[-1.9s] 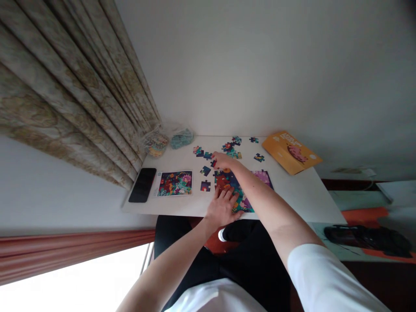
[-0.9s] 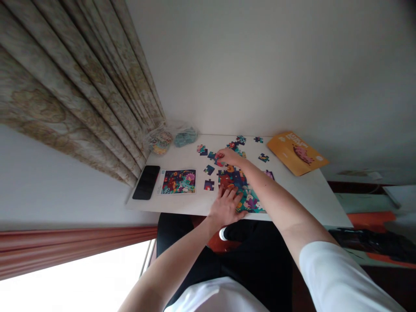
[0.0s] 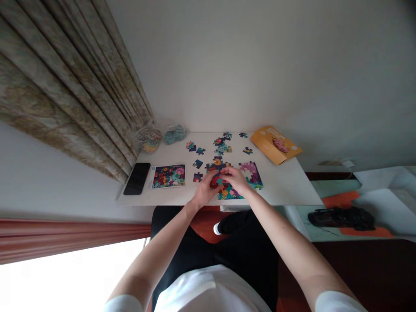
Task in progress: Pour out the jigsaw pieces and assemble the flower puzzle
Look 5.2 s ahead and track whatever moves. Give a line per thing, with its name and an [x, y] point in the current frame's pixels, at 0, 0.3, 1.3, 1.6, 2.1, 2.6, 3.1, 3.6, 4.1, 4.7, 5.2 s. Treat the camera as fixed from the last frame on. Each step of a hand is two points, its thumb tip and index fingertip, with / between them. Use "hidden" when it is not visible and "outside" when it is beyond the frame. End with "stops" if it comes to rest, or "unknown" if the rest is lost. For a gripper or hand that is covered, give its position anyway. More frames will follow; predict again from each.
red and teal jigsaw piece: [219, 179] [219, 182] [201, 184] [202, 186] [204, 186] [204, 185] [205, 186] hidden hidden [203, 184] [203, 184]
left hand: [219, 184]/[219, 171] [219, 185]/[223, 174] [201, 187]/[202, 180] [203, 188]/[203, 182] [204, 187]/[205, 183] [202, 188]/[205, 184] [202, 189]/[205, 182] [211, 199]/[213, 186] [213, 199]/[215, 186] [207, 196]/[210, 187] [208, 197]/[212, 189]
right hand: [219, 176]/[220, 173] [219, 178]/[221, 175] [228, 181]/[227, 180] [228, 181]/[227, 179] [228, 181]/[227, 179] [228, 181]/[227, 179] [229, 181]/[227, 179] [229, 181]/[227, 179] [229, 181]/[226, 179] [236, 188]/[239, 175] [235, 188]/[239, 175]

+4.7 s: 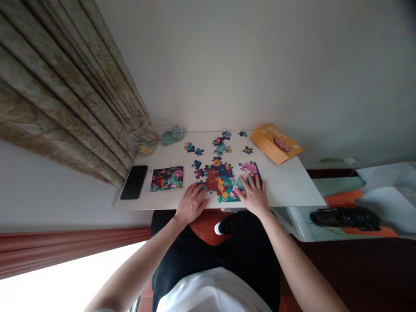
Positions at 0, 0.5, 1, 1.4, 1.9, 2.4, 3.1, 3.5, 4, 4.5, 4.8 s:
turquoise jigsaw piece: [220, 149] [220, 149] [220, 149] [220, 149] [221, 147] [223, 149] [247, 168] [251, 175] [249, 176] [240, 174] [239, 174]
left hand: [206, 200]/[209, 190] [208, 201]/[211, 192] [208, 200]/[212, 192] [210, 198]/[213, 190] [199, 193]/[201, 195] [200, 194]/[201, 198] [203, 194]/[205, 195] [217, 199]/[221, 192] [240, 201]/[239, 187] unknown
right hand: [236, 189]/[239, 176] [235, 189]/[239, 176] [235, 189]/[239, 176] [236, 176]/[238, 169] [219, 149]/[223, 143] [220, 152]/[223, 147] [248, 169]/[249, 166] [251, 173]/[252, 171] [250, 173]/[250, 172] [239, 173]/[237, 171] [239, 173]/[236, 172]

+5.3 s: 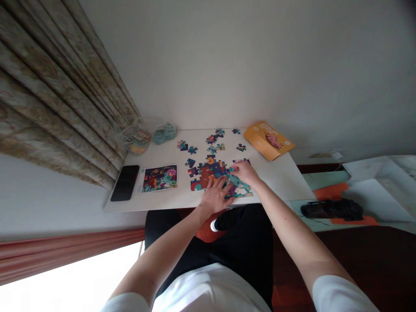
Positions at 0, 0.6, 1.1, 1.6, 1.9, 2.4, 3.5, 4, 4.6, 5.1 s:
pink and teal jigsaw piece: [181, 145] [181, 145] [181, 145] [181, 145] [181, 145] [181, 145] [201, 156] [233, 180] [244, 171] [242, 171]
left hand: [234, 197]/[232, 184] [235, 197]/[233, 184] [235, 197]/[234, 184] [244, 193]/[241, 177] [244, 193]/[241, 178] [236, 188]/[235, 177] [202, 159]/[201, 148] [228, 188]/[231, 181] [237, 183]/[236, 173] [235, 182]/[235, 176]
right hand: [231, 172]/[229, 170] [243, 163]/[239, 161] [243, 166]/[240, 160] [246, 166]/[243, 162] [250, 164]/[248, 159] [249, 164]/[248, 160] [253, 161]/[253, 161] [236, 181]/[236, 177] [245, 169]/[245, 169] [242, 168]/[243, 168]

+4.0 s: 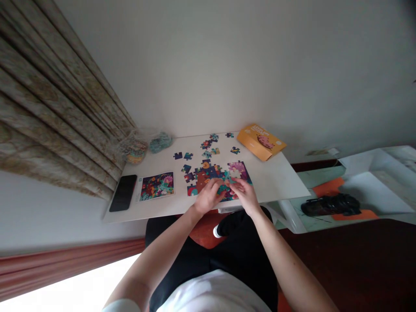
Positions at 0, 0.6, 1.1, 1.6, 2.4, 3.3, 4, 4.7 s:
pink and teal jigsaw piece: [227, 183] [238, 174] [237, 173] [235, 173] [235, 174] [234, 174] [232, 171] hidden
left hand: [223, 191]/[225, 183] [232, 186]/[231, 176] [231, 185]/[230, 178] [231, 185]/[231, 176] [231, 185]/[235, 176] [234, 186]/[236, 176] [229, 189]/[227, 178] [213, 203]/[212, 189]
right hand: [230, 183]/[231, 179] [239, 171]/[240, 171] [237, 170]/[238, 170] [234, 169]/[236, 174] [237, 183]/[235, 174] [237, 182]/[234, 173] [237, 182]/[235, 172] [223, 159]/[221, 154]

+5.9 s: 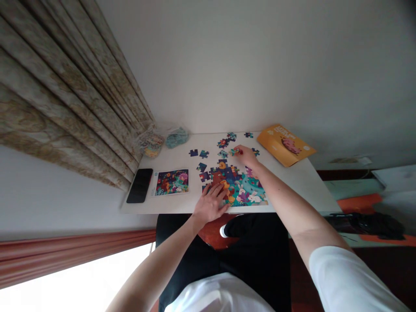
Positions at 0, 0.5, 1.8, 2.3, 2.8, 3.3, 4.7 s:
green and orange corner jigsaw piece: [235, 152] [251, 179] [270, 194] [270, 197] stops
left hand: [229, 204]/[228, 191] [228, 203]/[229, 190] [228, 203]/[228, 190] [228, 202]/[228, 189] [228, 202]/[228, 189] [227, 203]/[228, 190] [233, 195]/[234, 183]
right hand: [235, 153]/[233, 150] [252, 179]/[254, 175] [272, 194]/[269, 191] [270, 203]/[271, 193] [265, 208]/[263, 193] [262, 209]/[263, 192] [254, 170]/[252, 168]

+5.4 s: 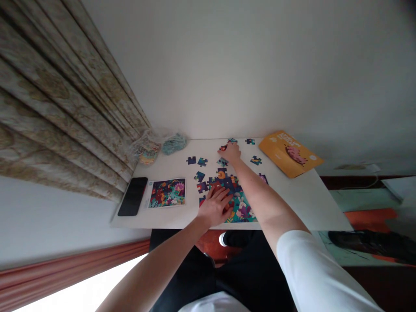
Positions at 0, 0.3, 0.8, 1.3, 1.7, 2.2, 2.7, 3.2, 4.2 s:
dark jigsaw piece with red flower: [223, 149] [231, 150] [235, 176] [231, 195] [226, 205] [200, 192] [199, 192] [200, 180] [199, 170]
purple jigsaw piece: [202, 187] [202, 187] [202, 187] [202, 187] [202, 187] [199, 192] [197, 197] hidden hidden
left hand: [232, 208]/[234, 197] [227, 204]/[231, 200] [222, 201]/[225, 202] [225, 203]/[227, 193] [226, 206]/[227, 199] [200, 191]/[201, 186] [198, 193]/[200, 190] [201, 180]/[202, 178] [199, 168]/[202, 168]
right hand: [219, 151]/[226, 147] [227, 152]/[228, 149] [231, 179]/[237, 169] [230, 200]/[238, 187] [229, 205]/[231, 199] [241, 197]/[238, 193] stops

